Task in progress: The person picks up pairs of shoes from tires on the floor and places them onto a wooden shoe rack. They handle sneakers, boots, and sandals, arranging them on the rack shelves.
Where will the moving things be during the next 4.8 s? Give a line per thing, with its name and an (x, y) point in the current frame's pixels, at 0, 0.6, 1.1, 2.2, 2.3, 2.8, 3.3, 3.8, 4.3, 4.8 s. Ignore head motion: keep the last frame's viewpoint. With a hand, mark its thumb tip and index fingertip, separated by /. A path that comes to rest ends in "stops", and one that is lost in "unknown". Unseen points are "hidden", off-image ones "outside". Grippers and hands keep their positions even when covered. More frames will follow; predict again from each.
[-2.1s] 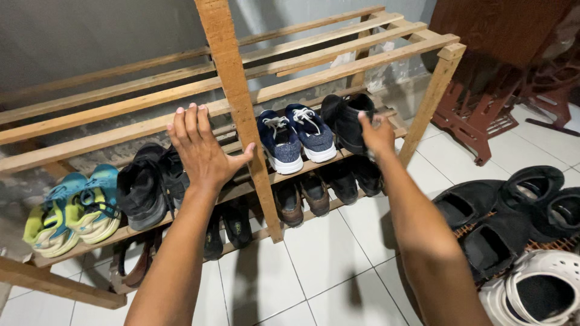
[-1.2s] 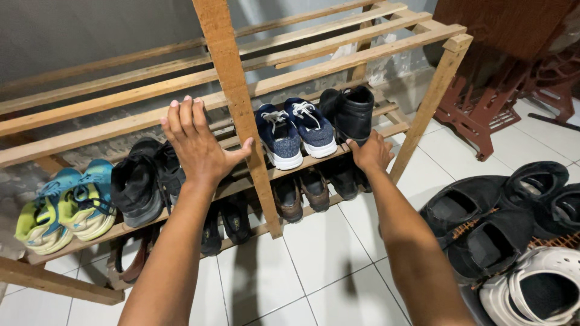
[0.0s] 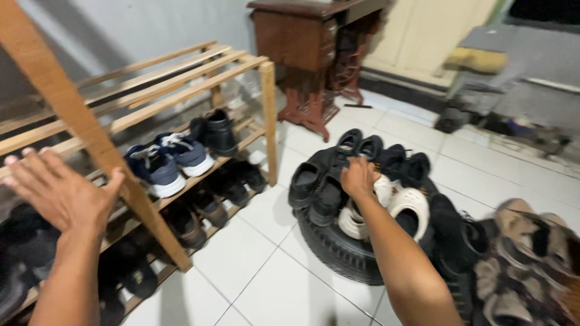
black leather ankle boot: (453, 235) (453, 235) (453, 235) (453, 235) (453, 235) (451, 234) (448, 188) (403, 173) (373, 159) (331, 146)
left hand: (121, 173)/(46, 152) (279, 181)/(280, 170) (424, 237)/(414, 210) (422, 260)/(425, 225) (422, 261)/(425, 225) (425, 261)/(427, 226) (440, 244)/(425, 212) (407, 174)/(389, 177) (381, 165)/(348, 162) (338, 148)/(309, 150)
right hand: (345, 170)/(349, 158) (451, 210)/(460, 208) (525, 242)/(532, 245) (473, 244)/(494, 242) (468, 247)/(481, 269) (475, 239)/(473, 256) (472, 203)/(466, 215) (436, 184)/(432, 195) (404, 172)/(406, 187) (350, 179)/(362, 154)

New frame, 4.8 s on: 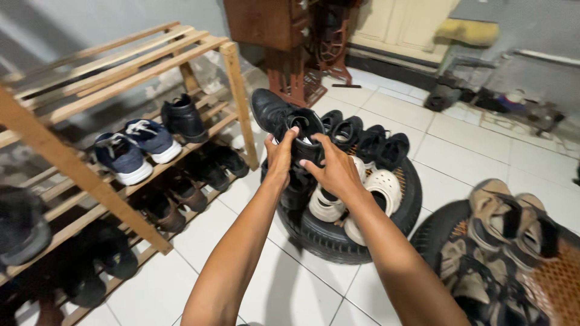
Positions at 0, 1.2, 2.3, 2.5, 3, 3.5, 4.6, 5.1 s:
black leather ankle boot: (288, 129) (236, 123) (224, 118) (218, 107) (210, 100) stops
left hand: (295, 131)/(271, 135) (80, 144)/outside (75, 145)/(3, 123) (72, 143)/(0, 120) stops
right hand: (301, 164)/(314, 137) (253, 145)/(263, 138) (239, 135)/(248, 126) (233, 123)/(241, 113) (220, 108)/(226, 96) (214, 106)/(219, 93) (218, 140)/(229, 114) (217, 142)/(224, 113)

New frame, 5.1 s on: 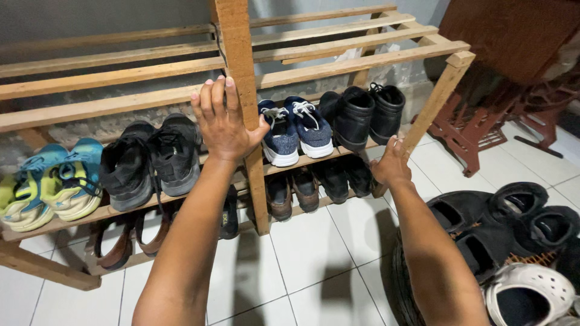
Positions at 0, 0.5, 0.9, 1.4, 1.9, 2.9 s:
left hand: (261, 117)/(229, 80) (264, 116)/(231, 79) (271, 126)/(234, 77) (274, 145)/(240, 90) (404, 224)/(404, 220) outside
right hand: (372, 162)/(396, 135) (394, 186)/(413, 159) (440, 220)/(466, 197) (513, 292)/(544, 281) outside outside

